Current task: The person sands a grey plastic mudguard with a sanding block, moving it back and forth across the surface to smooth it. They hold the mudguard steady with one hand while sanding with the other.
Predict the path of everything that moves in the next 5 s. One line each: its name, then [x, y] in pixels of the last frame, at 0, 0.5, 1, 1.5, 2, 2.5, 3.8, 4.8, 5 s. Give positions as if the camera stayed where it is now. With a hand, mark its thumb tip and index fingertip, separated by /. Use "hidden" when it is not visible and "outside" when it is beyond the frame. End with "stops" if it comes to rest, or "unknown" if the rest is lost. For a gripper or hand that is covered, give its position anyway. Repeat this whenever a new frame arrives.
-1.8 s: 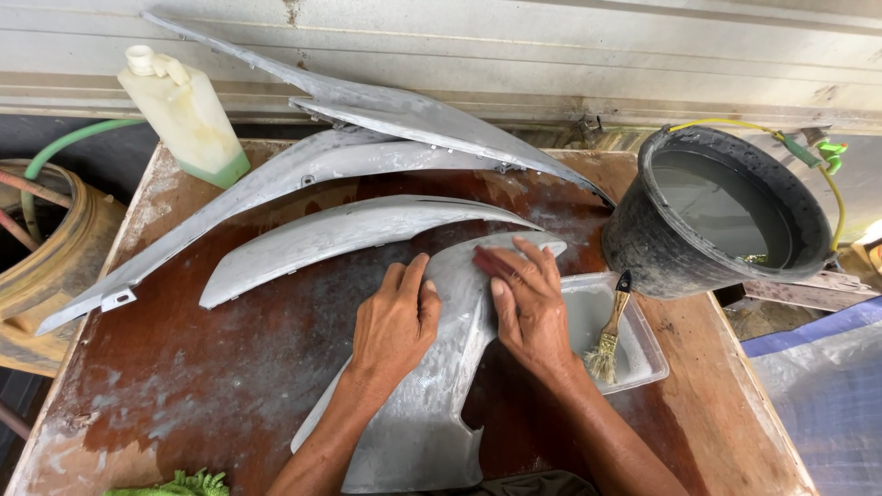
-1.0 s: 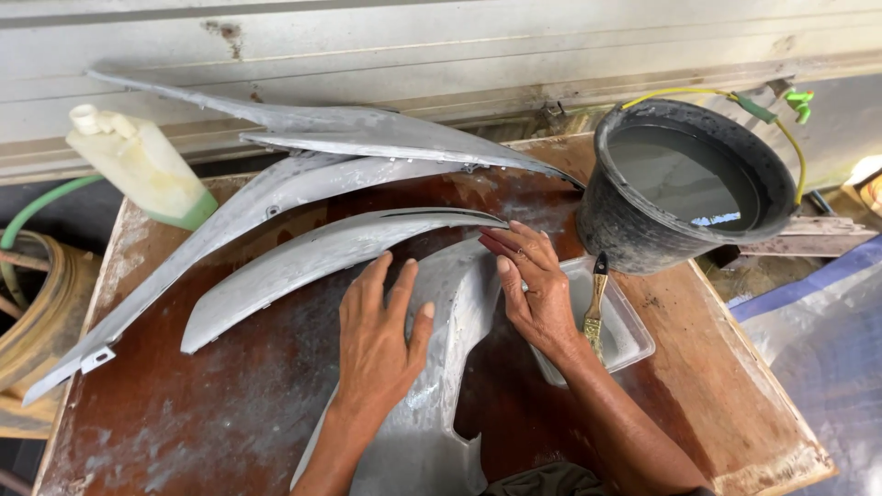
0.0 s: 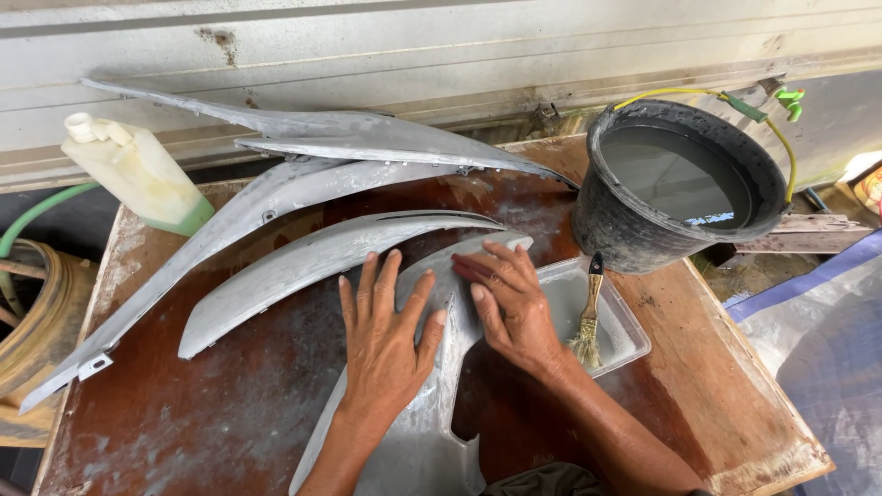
dark red sanding block: [470, 269] [451, 290] [482, 258] [468, 271] [482, 256] [476, 259] [459, 266] [476, 258] [491, 246]
left hand: [446, 316]/[431, 278] [422, 307]/[402, 271] [420, 304]/[405, 267] [419, 303]/[404, 266] [419, 303]/[404, 266] [419, 304]/[404, 268] [414, 303]/[404, 265] [455, 326]/[418, 269] [456, 326]/[419, 268]
right hand: [472, 288]/[457, 268] [456, 309]/[440, 290] [484, 273]/[471, 259] [470, 290]/[458, 271] [486, 268]/[473, 255] [479, 272]/[468, 260] [464, 282]/[449, 267] [478, 276]/[463, 255] [494, 261]/[481, 244]

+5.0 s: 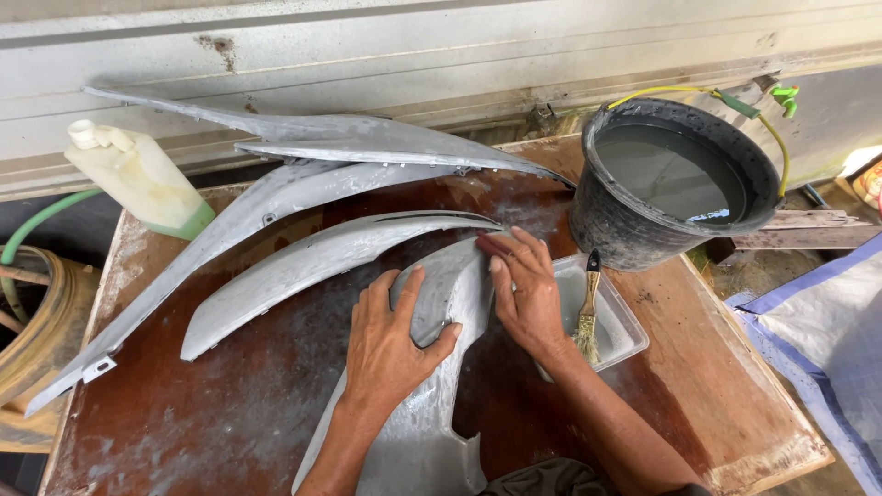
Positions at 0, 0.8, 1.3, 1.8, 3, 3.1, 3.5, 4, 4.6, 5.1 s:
dark red sanding block: [491, 247] [479, 254] [501, 248] [562, 274] [436, 308] [428, 304] [434, 321] [444, 335] [438, 376] [439, 345]
wide grey plastic mudguard: [426, 365] [425, 367] [426, 366] [418, 356] [406, 379] [403, 379] [407, 372] [406, 367] [400, 364] [399, 363]
left hand: [457, 326]/[419, 270] [456, 328]/[420, 271] [456, 321]/[425, 271] [545, 341]/[540, 297] [385, 328]/[376, 297] [383, 332]/[365, 296] [367, 332]/[365, 315] [365, 340]/[357, 349] [354, 336]/[347, 339] [352, 335]/[345, 336]
right hand: [493, 262]/[480, 245] [485, 269]/[468, 253] [503, 261]/[490, 244] [562, 291]/[551, 272] [440, 327]/[428, 308] [432, 323]/[421, 303] [438, 338]/[429, 318] [452, 355]/[439, 336] [451, 395]/[438, 376] [444, 362]/[435, 350]

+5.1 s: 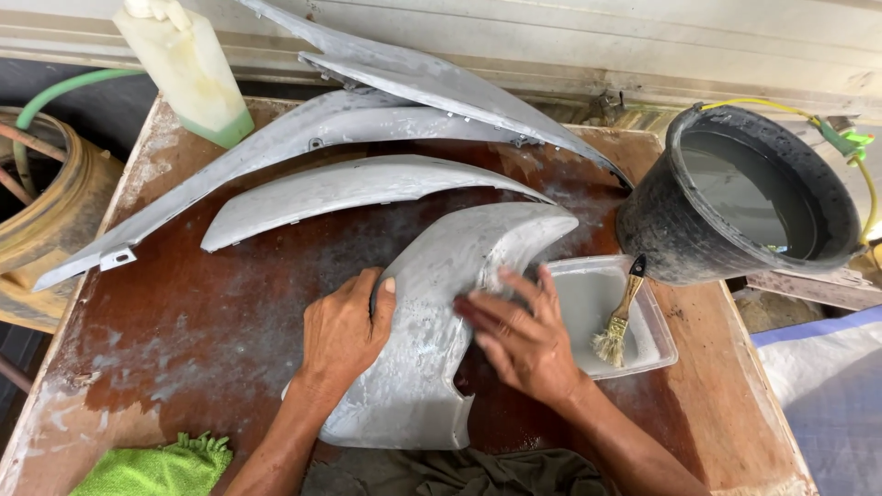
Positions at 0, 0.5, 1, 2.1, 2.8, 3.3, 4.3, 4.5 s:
dark red sanding block: [473, 313] [460, 333] [455, 356] [452, 365] [453, 364] [478, 303] [458, 324] [475, 285]
right hand: [475, 331]/[466, 318] [465, 356]/[456, 341] [463, 376]/[450, 357] [458, 383]/[448, 362] [462, 383]/[450, 362] [482, 323]/[474, 304] [460, 341]/[452, 325] [477, 305]/[469, 284]

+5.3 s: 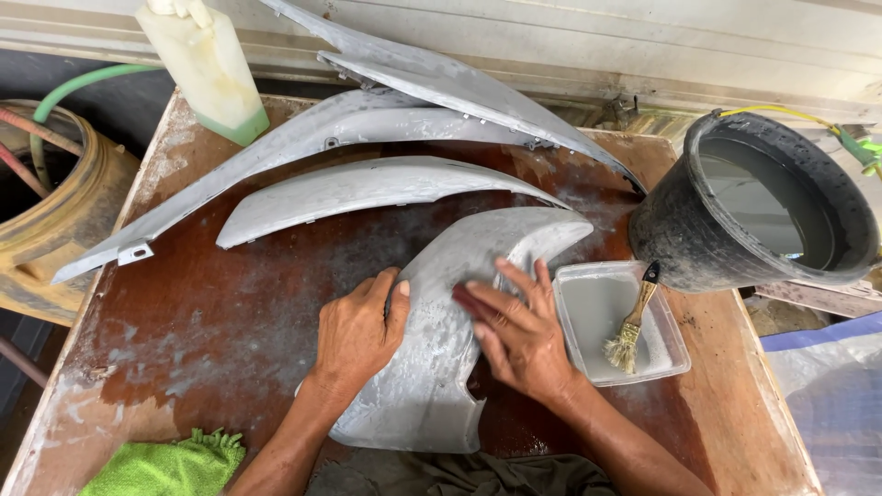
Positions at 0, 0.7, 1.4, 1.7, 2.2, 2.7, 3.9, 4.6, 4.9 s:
dark red sanding block: [471, 300] [472, 290] [463, 305] [444, 342] [467, 325] [459, 360] [458, 351] [473, 316] [491, 278]
right hand: [474, 319]/[467, 302] [472, 308]/[466, 300] [464, 325]/[458, 311] [449, 363]/[439, 346] [469, 343]/[461, 327] [462, 381]/[450, 360] [464, 370]/[454, 353] [478, 333]/[469, 316] [495, 294]/[487, 287]

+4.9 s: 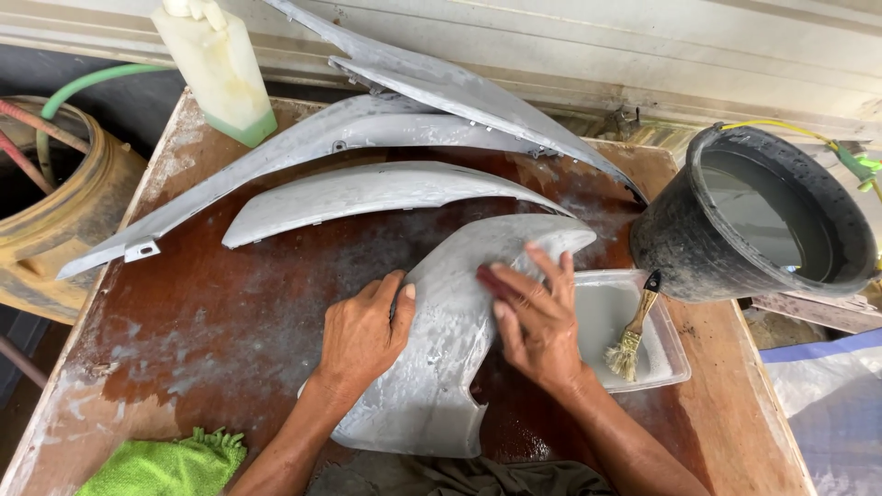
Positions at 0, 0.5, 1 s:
dark red sanding block: [495, 282] [486, 287] [508, 257]
right hand: [498, 297]/[490, 291] [491, 297]/[483, 287] [508, 273]/[500, 259]

